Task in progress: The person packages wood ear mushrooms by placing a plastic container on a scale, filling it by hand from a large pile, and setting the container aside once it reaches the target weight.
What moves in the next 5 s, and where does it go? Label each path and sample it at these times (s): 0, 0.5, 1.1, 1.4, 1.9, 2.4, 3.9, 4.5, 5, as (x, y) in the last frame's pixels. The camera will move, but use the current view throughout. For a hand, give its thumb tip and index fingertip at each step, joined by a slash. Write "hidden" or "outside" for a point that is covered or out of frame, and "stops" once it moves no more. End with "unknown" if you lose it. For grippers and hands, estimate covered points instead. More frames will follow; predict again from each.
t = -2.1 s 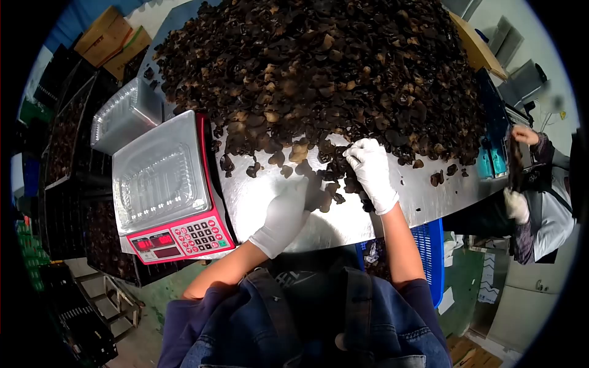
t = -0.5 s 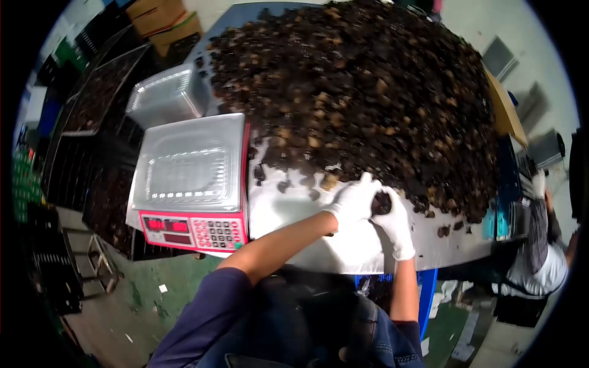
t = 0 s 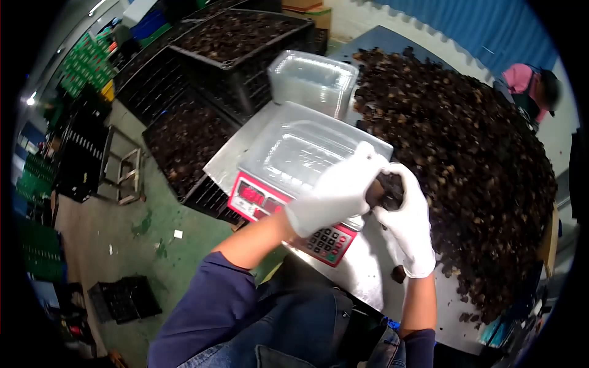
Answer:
handful of wood ear mushrooms: (387, 190) (317, 166) (295, 158) (295, 158) (295, 158) (295, 158) (295, 158) (295, 158) hidden
handful of wood ear mushrooms: hidden hidden hidden hidden (436, 273) (436, 273) (434, 266) (348, 176) (347, 171)
left hand: (368, 198)/(384, 174) (292, 183)/(298, 127) (388, 280)/(407, 260) (403, 286)/(419, 269) (424, 246)/(425, 246) (429, 240)/(431, 238) (428, 256)/(432, 250) (338, 181)/(344, 155) (322, 189)/(317, 140)
right hand: (381, 210)/(388, 174) (399, 190)/(418, 163) (442, 282)/(450, 274) (450, 275)/(461, 265) (446, 284)/(451, 277) (444, 314)/(450, 309) (429, 271)/(438, 257) (355, 193)/(360, 163) (364, 205)/(364, 192)

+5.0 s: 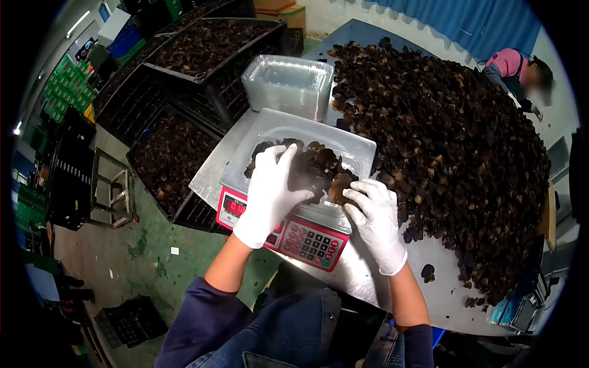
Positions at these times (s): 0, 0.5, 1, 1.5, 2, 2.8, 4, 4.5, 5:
clear plastic container: (308, 170) (308, 170) (308, 170) (308, 170) (308, 170) (311, 171) (477, 337) (483, 325) (499, 325)
left hand: (307, 197)/(296, 147) (381, 262)/(392, 247) (397, 233)/(397, 228) (350, 209)/(358, 200) (286, 168)/(294, 145) (262, 153)/(253, 139) (281, 86)/(290, 75) (287, 74)/(287, 78) (279, 76)/(282, 74)
right hand: (351, 208)/(350, 196) (425, 254)/(439, 239) (416, 237)/(420, 227) (418, 230)/(420, 220) (333, 190)/(337, 163) (377, 184)/(380, 175) (471, 361)/(471, 356) (477, 349)/(476, 343) (496, 299)/(499, 298)

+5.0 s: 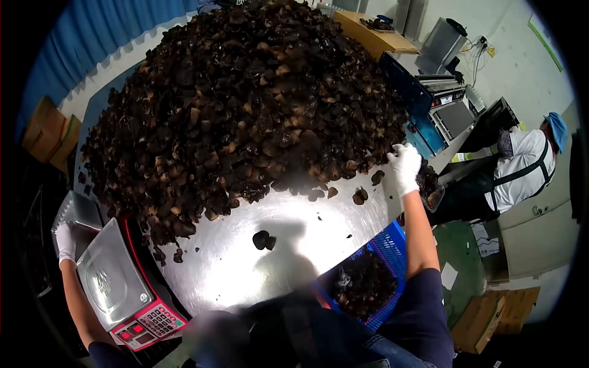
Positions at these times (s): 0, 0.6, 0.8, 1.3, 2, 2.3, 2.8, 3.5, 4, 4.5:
clear plastic container: (424, 181) (424, 181) (418, 174) (414, 172) (415, 181) stops
clear plastic container: (78, 212) (78, 216) (77, 216) (74, 225) (108, 275) stops
left hand: (68, 228)/(69, 224) (67, 225)/(67, 223) (66, 222)/(66, 223) (76, 255)/(73, 242) (180, 302)/(172, 284) (274, 251)/(278, 235) (234, 262)/(226, 238) (229, 271)/(186, 243) (304, 269)/(313, 250) (234, 227)/(231, 212)
right hand: (392, 156)/(396, 151) (423, 236)/(422, 229) (429, 192)/(431, 186) (418, 183)/(421, 185) (368, 239)/(373, 223) (339, 198)/(343, 189) (350, 164)/(363, 153) (329, 184)/(328, 174) (368, 245)/(369, 238) (236, 210)/(240, 186)

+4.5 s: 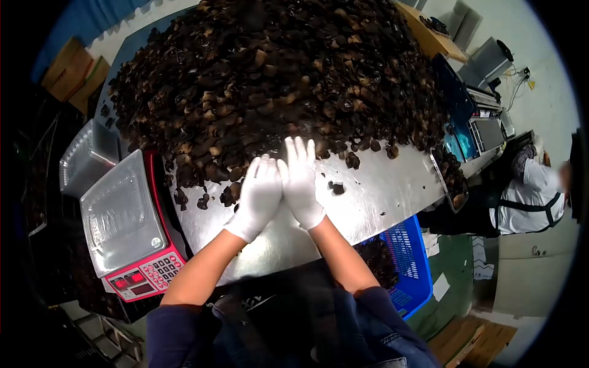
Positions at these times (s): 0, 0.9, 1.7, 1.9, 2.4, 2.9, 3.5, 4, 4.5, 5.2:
handful of wood ear mushrooms: hidden hidden hidden hidden hidden (227, 241) (244, 229) (244, 229) (244, 229) (264, 195)
left hand: (276, 180)/(276, 164) (335, 198)/(344, 177) (301, 206)/(305, 181) (269, 227)/(271, 207) (223, 235)/(220, 221) (235, 241)/(211, 207) (264, 254)/(249, 227) (244, 212)/(228, 174) (272, 237)/(239, 183) (273, 187)/(273, 174)
right hand: (283, 162)/(292, 139) (355, 180)/(355, 168) (369, 151)/(388, 138) (336, 173)/(341, 163) (299, 180)/(302, 160) (269, 221)/(263, 210) (283, 181)/(291, 166) (292, 163)/(294, 149) (320, 198)/(330, 166) (289, 193)/(283, 165)

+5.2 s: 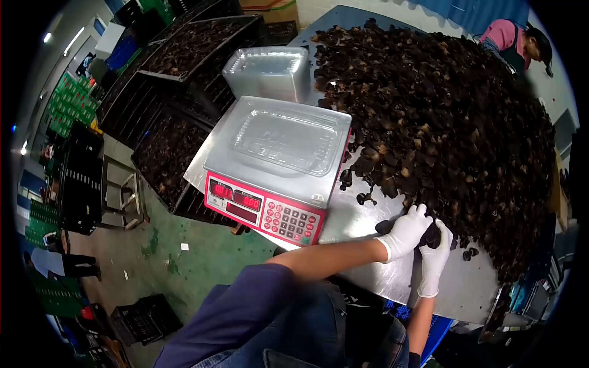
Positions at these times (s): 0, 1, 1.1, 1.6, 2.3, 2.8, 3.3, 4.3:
handful of wood ear mushrooms: (429, 236) (285, 128) (289, 129) (294, 131) (294, 131) (294, 131) (294, 131) hidden
few wood ear mushroom pieces: hidden hidden hidden (385, 227) (430, 237) (441, 223) (267, 110) hidden
left hand: (416, 230)/(424, 221) (269, 150)/(261, 96) (266, 150)/(258, 101) (361, 249)/(377, 231) (429, 230)/(443, 214) (430, 229)/(435, 224) (265, 116)/(265, 102) (257, 92)/(255, 90)
right hand: (421, 242)/(436, 221) (317, 148)/(326, 107) (340, 147)/(347, 115) (434, 245)/(444, 231) (421, 249)/(427, 248) (446, 233)/(452, 224) (418, 197)/(422, 188) (324, 140)/(338, 114)

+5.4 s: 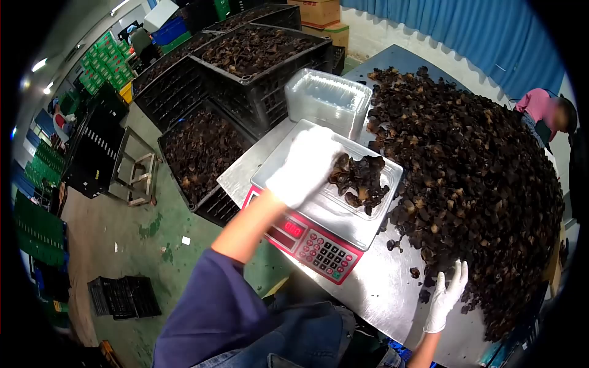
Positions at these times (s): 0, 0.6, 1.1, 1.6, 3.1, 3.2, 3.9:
left hand: (336, 159)/(339, 157) (348, 149)/(346, 147) (412, 318)/(420, 312) (431, 277)/(439, 273) (326, 156)/(335, 145) (323, 157)/(337, 145) (411, 277)/(418, 273)
right hand: (441, 276)/(459, 262) (458, 312)/(467, 304) (451, 322)/(456, 317) (438, 289)/(441, 286) (345, 172)/(358, 156) (337, 176)/(353, 156) (441, 326)/(440, 328)

